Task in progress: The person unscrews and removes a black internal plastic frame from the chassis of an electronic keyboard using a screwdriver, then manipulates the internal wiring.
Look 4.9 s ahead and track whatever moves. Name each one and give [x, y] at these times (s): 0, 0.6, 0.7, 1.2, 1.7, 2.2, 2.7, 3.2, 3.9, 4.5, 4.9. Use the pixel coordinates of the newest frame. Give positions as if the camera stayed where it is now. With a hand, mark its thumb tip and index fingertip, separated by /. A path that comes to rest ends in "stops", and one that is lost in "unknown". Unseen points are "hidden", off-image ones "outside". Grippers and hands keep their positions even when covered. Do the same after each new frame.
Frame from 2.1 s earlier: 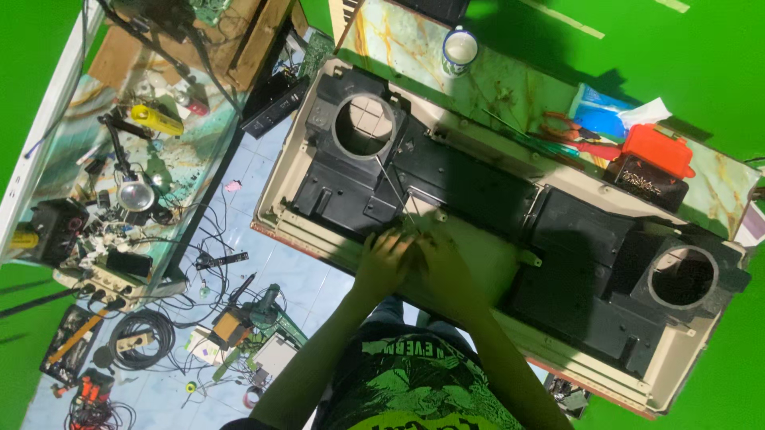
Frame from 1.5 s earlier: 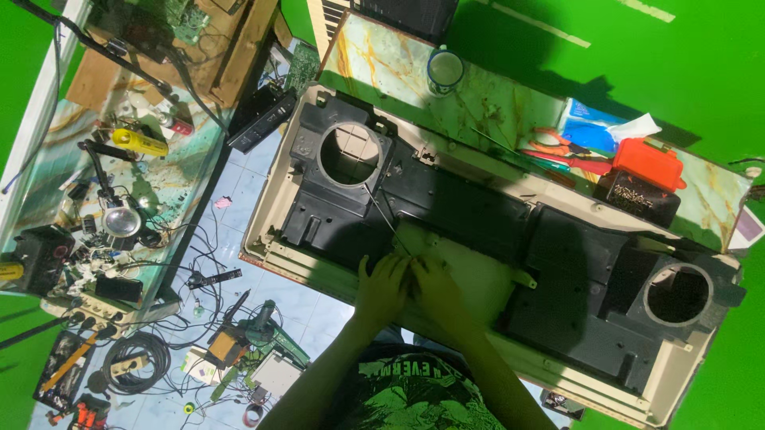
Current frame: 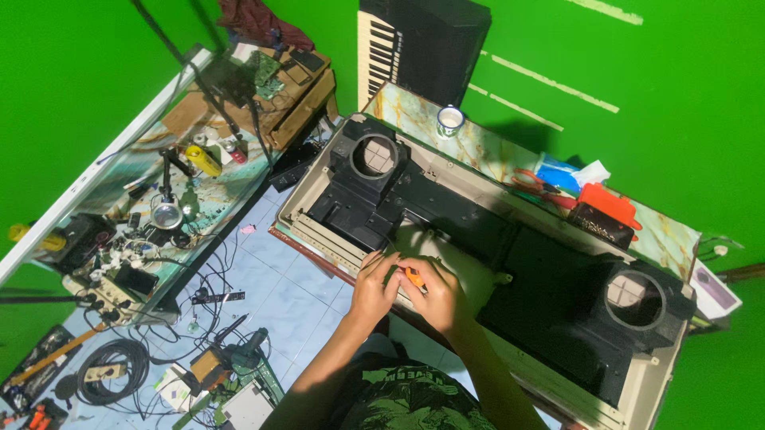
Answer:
orange-handled screwdriver: [412, 277] [351, 252] [331, 245] [205, 221] [143, 212] [128, 168] [149, 129] [213, 108] [250, 82] [294, 66] [329, 69]
left hand: [400, 272]/[397, 254] [335, 262]/[328, 244] [311, 260]/[303, 244] [192, 248]/[181, 234] [113, 242]/[100, 226] [102, 196]/[90, 180] [117, 143]/[110, 126] [182, 111]/[182, 90] [225, 76]/[232, 61] [281, 56]/[289, 44] [319, 53]/[330, 42]
right hand: [399, 274]/[403, 260] [334, 258]/[333, 240] [315, 255]/[312, 238] [192, 230]/[191, 219] [129, 221]/[132, 213] [112, 178]/[119, 173] [135, 133]/[143, 127] [199, 108]/[208, 104] [240, 77]/[251, 81] [285, 61]/[295, 63] [321, 62]/[331, 67]

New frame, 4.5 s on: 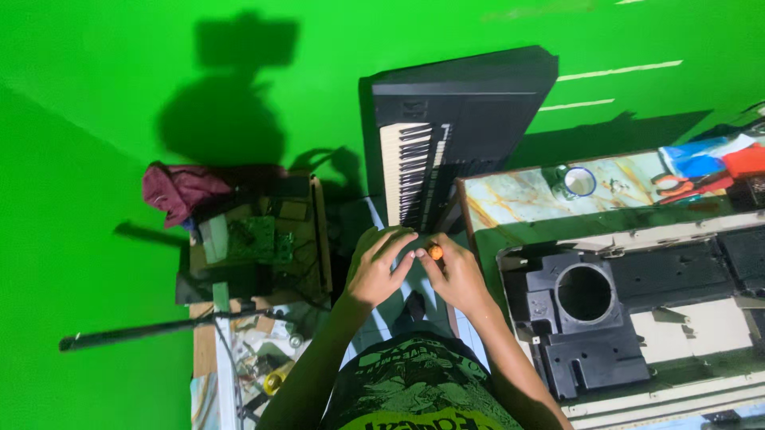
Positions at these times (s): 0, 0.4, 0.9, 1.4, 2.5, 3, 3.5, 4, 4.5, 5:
orange-handled screwdriver: [434, 252] [480, 227] [543, 232] [595, 249] [600, 270] [592, 268] [560, 272] hidden hidden hidden
left hand: [413, 253]/[414, 234] [462, 220]/[469, 202] [520, 224]/[532, 208] [563, 241]/[589, 230] [568, 264]/[578, 270] [562, 270]/[577, 273] [521, 277]/[517, 283] [495, 262]/[499, 279] [521, 264]/[496, 278] [530, 244]/[496, 275]
right hand: [420, 254]/[428, 247] [465, 226]/[473, 222] [532, 226]/[538, 226] [609, 252]/[587, 256] [623, 272]/[585, 277] [616, 269]/[579, 275] [587, 277]/[544, 281] [569, 282]/[522, 285] [570, 280]/[522, 284] [559, 278]/[521, 285]

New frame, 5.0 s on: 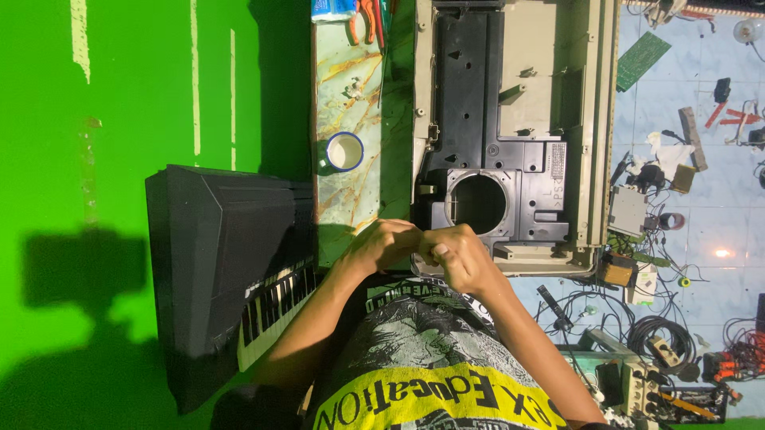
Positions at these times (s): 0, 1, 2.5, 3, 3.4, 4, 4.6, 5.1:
left hand: [391, 240]/[412, 251] [394, 240]/[411, 252] [421, 245]/[419, 243] [411, 262]/[417, 247] [396, 238]/[423, 242] [398, 233]/[425, 240] [384, 234]/[421, 238] [379, 231]/[424, 236]
right hand: [439, 242]/[434, 258] [437, 243]/[435, 258] [407, 247]/[431, 246] [418, 251]/[430, 240] [419, 251]/[430, 241] [417, 251]/[429, 241] [413, 254]/[432, 244] [413, 248]/[439, 242]

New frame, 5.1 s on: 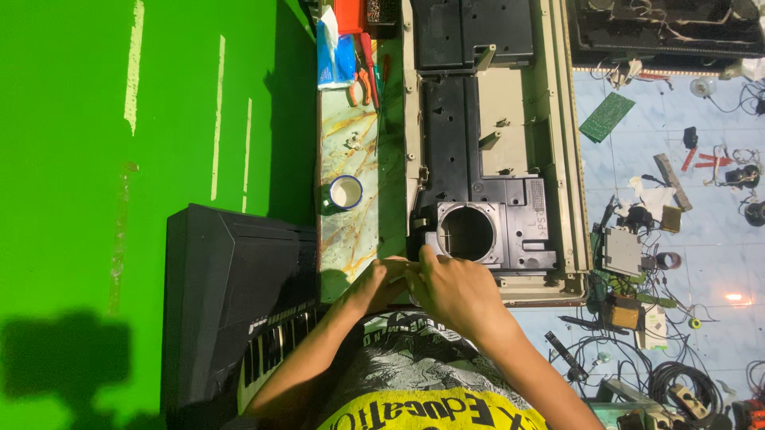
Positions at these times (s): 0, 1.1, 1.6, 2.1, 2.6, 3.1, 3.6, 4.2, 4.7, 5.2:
left hand: [379, 262]/[421, 268] [384, 256]/[415, 264] [384, 246]/[417, 254] [396, 256]/[421, 272] [412, 262]/[409, 269] [390, 265]/[419, 272] [381, 263]/[413, 259] [417, 268]/[419, 262] stops
right hand: [410, 274]/[434, 268] [406, 267]/[423, 263] [407, 266]/[421, 252] [413, 270]/[424, 258] [408, 261]/[427, 253] [410, 265]/[423, 251] [408, 269]/[419, 251] [417, 272]/[430, 262] [422, 276]/[428, 263] [413, 273]/[426, 256]

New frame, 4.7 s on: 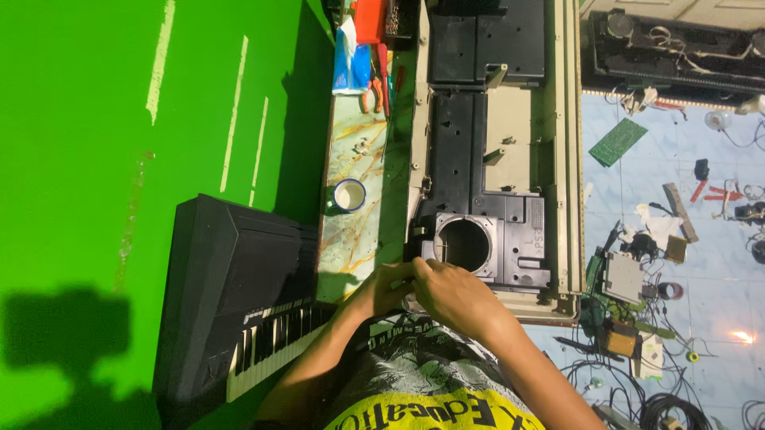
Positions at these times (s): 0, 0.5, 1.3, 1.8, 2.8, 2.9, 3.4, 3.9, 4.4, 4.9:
left hand: [412, 286]/[421, 277] [414, 281]/[415, 277] [412, 282]/[414, 276] [377, 270]/[418, 276] [414, 293]/[421, 285] [414, 290]/[415, 272] [420, 284]/[410, 279] [417, 286]/[417, 272] [388, 256]/[412, 266] [409, 285]/[414, 275]
right hand: [417, 287]/[424, 275] [408, 283]/[422, 267] [409, 278]/[422, 267] [415, 285]/[421, 268] [413, 291]/[412, 255] [411, 293]/[411, 263] [416, 285]/[413, 251] [416, 282]/[410, 249] [407, 278]/[429, 264] [409, 281]/[418, 260]

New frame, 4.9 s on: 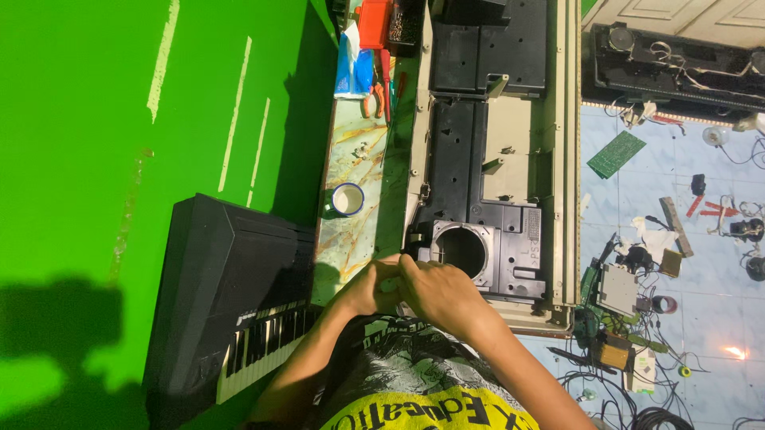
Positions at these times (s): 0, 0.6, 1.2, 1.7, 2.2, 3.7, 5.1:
left hand: [404, 294]/[409, 284] [388, 260]/[404, 273] [408, 302]/[411, 289] [369, 271]/[406, 279] [402, 289]/[411, 278] [395, 272]/[401, 274] [395, 286]/[405, 273]

